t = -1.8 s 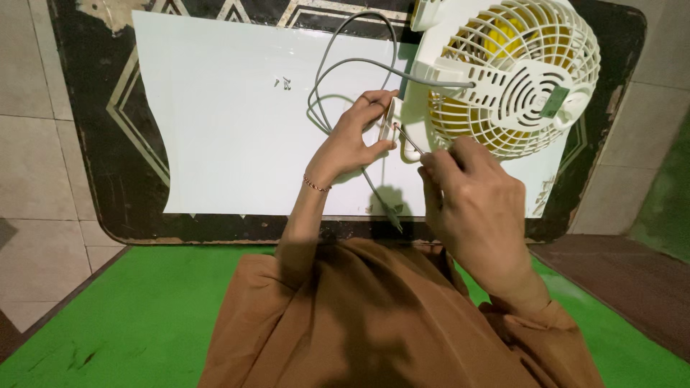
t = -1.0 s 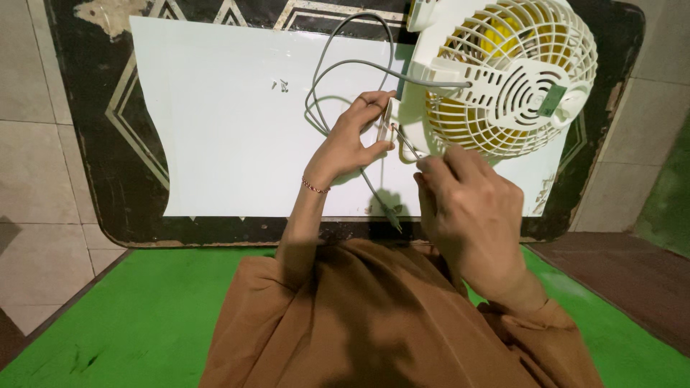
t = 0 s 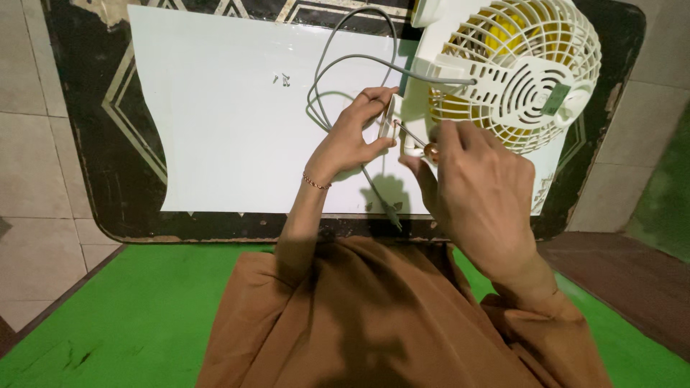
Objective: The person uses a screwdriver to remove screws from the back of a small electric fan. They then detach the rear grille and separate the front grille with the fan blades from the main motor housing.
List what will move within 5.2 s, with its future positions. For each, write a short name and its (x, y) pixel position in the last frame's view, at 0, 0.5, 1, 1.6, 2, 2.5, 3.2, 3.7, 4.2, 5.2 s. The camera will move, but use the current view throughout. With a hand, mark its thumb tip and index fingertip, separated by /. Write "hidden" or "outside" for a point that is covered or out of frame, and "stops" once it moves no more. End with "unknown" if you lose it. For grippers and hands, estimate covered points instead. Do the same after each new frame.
small white and yellow electric fan: (506, 78) (507, 76) (507, 77) (503, 77) (502, 77) (504, 76) (501, 76) (502, 78) (500, 78) (506, 100)
orange-handled screwdriver: (428, 149) (421, 144) (430, 159) (421, 143) (426, 159) (420, 153) (422, 151) (450, 172) (468, 191) (469, 192)
left hand: (394, 145)/(398, 96) (393, 145)/(398, 95) (395, 143)/(398, 103) (394, 143)/(396, 106) (393, 144)/(392, 112) (394, 142)/(394, 102) (394, 142)/(394, 104) (394, 141)/(393, 107) (392, 139)/(389, 105) (398, 138)/(419, 101)
right hand: (406, 160)/(447, 160) (432, 166)/(435, 159) (417, 147)/(446, 169) (426, 149)/(453, 178) (423, 164)/(435, 156) (418, 162)/(440, 166) (419, 156)/(443, 171) (449, 178)/(463, 177) (476, 197)/(484, 189) (504, 48)/outside

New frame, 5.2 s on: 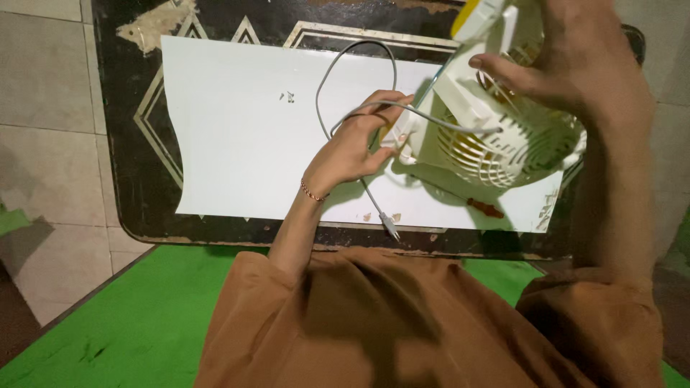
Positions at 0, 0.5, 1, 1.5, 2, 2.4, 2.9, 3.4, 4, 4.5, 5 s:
small white and yellow electric fan: (496, 113) (527, 129) (503, 159) (492, 159) (483, 158) (482, 166) (482, 169) (477, 168) (449, 171) (422, 158) (425, 156)
small metal screw: hidden hidden hidden hidden hidden (386, 152) (390, 189) (394, 225) (294, 160) (277, 117) (272, 103)
left hand: (396, 150)/(416, 115) (418, 136)/(416, 82) (433, 144)/(423, 102) (452, 176)/(453, 131) (451, 174)/(454, 128) (381, 147)/(382, 131) (397, 160)/(399, 152) (380, 224)/(387, 222) (289, 167)/(278, 161) (279, 121)/(273, 118) (271, 107)/(268, 106)
right hand: (492, 66)/outside (552, 124)/(602, 73) (528, 232)/(571, 193) (467, 182)/(469, 138) (473, 176)/(470, 132) (472, 176)/(484, 135) (461, 185)/(477, 146) (452, 170)/(463, 123) (382, 178)/(385, 136) (337, 166)/(341, 132) (336, 169)/(341, 136)

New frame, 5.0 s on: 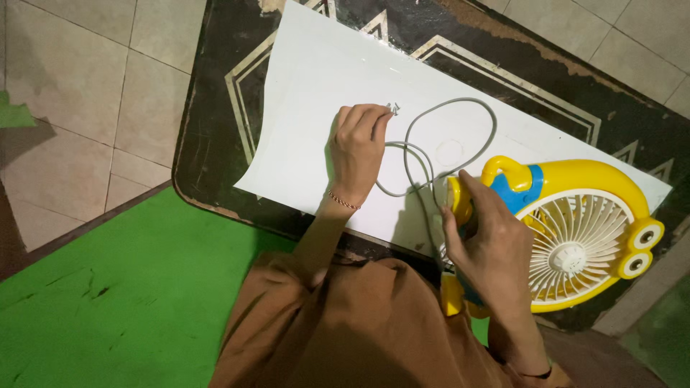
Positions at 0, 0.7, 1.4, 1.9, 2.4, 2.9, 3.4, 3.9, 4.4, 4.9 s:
small white and yellow electric fan: (561, 235) (571, 234) (663, 258) (662, 250) (623, 217) (599, 193) (556, 174) (567, 162) (568, 173) (530, 156)
left hand: (387, 115)/(384, 112) (398, 120)/(388, 120) (506, 179)/(508, 156) (518, 191)/(510, 167) (549, 224)/(527, 154) (521, 232)/(483, 124) (536, 262)/(501, 136) (486, 114)/(512, 73) (498, 109)/(509, 70) (450, 87)/(480, 100)
right hand: (447, 207)/(465, 177) (466, 209)/(484, 179) outside outside outside outside (618, 230)/(611, 195) (601, 214)/(588, 190) (621, 223)/(609, 190) (613, 237)/(591, 202)

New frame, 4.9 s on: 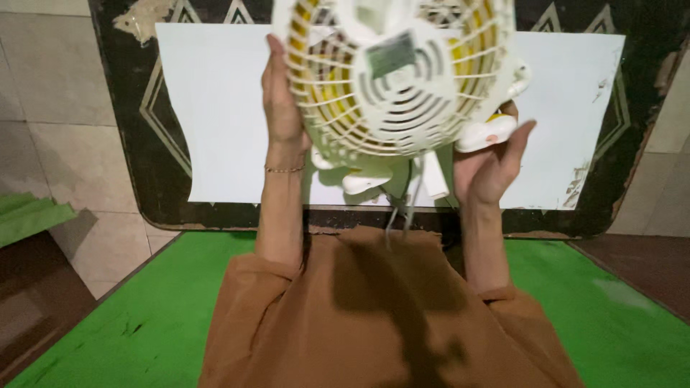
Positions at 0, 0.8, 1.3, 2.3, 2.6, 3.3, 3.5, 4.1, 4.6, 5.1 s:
small white and yellow electric fan: (394, 75) (366, 94) (376, 113) (416, 129) (410, 134) (398, 152) (398, 155) (393, 161) stops
orange-handled screwdriver: hidden hidden (533, 118) (549, 53) (525, 48) (536, 72) (511, 103) (481, 124) (495, 104) (485, 102)
left hand: (269, 41)/(320, 43) (294, 123)/(311, 104) (322, 139)/(342, 118) (333, 176)/(342, 171) (325, 82)/(326, 66) (404, 87)/(427, 61) (404, 88)/(425, 55) (402, 94)/(428, 61) (404, 103)/(434, 64) (403, 104)/(434, 65)
right hand: (527, 126)/(494, 98) (483, 203)/(483, 199) (510, 116)/(504, 95) (532, 48)/(514, 35) (505, 50)/(491, 35) (527, 107)/(524, 52) (514, 121)/(525, 94) (506, 126)/(511, 118) (522, 104)/(523, 109) (505, 100)/(509, 110)

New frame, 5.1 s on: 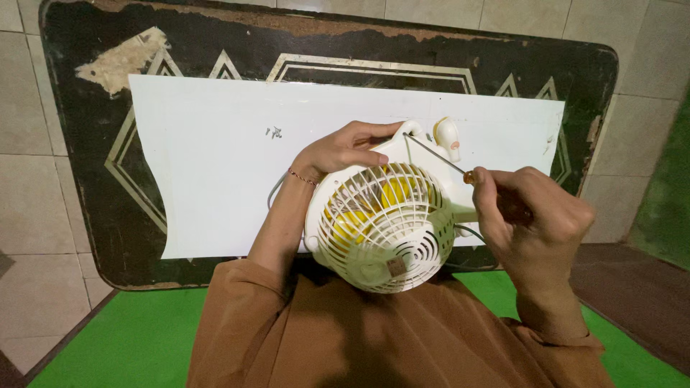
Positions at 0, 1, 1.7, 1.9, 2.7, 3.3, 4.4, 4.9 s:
orange-handled screwdriver: (467, 176) (446, 182) (446, 182) (454, 176) (452, 183) (445, 183) (443, 184) (454, 180)
right hand: (482, 175)/(485, 182) (443, 188)/(462, 196) (444, 195)/(479, 207) (461, 188)/(484, 193) (456, 192)/(471, 199) (451, 192)/(480, 211) (443, 206)/(449, 197) (452, 188)/(477, 198)

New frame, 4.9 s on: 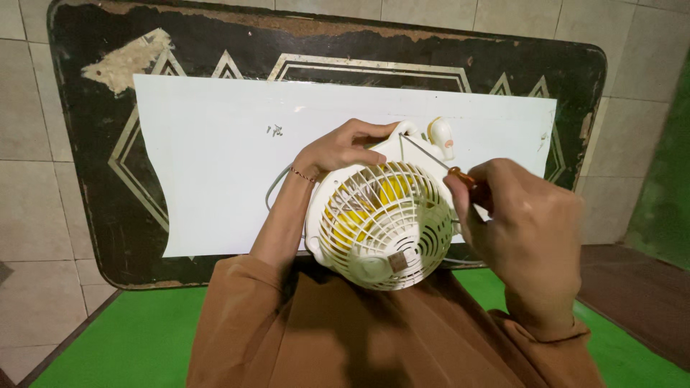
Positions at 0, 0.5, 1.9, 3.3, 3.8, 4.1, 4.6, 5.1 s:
orange-handled screwdriver: (452, 171) (455, 170) (450, 171) (444, 175) (450, 174) (448, 173) (450, 174) (469, 177)
left hand: (383, 162)/(402, 130) (383, 162)/(403, 128) (380, 160)/(399, 127) (393, 143)/(398, 116) (392, 138)/(398, 129) (394, 137)/(399, 130) (393, 132)/(389, 129) (389, 136)/(398, 129)
right hand: (450, 180)/(474, 189) (463, 171)/(487, 183) (454, 179)/(481, 184) (442, 184)/(459, 174) (453, 187)/(460, 176) (457, 195)/(456, 178) (458, 191)/(459, 176) (479, 187)/(485, 173)

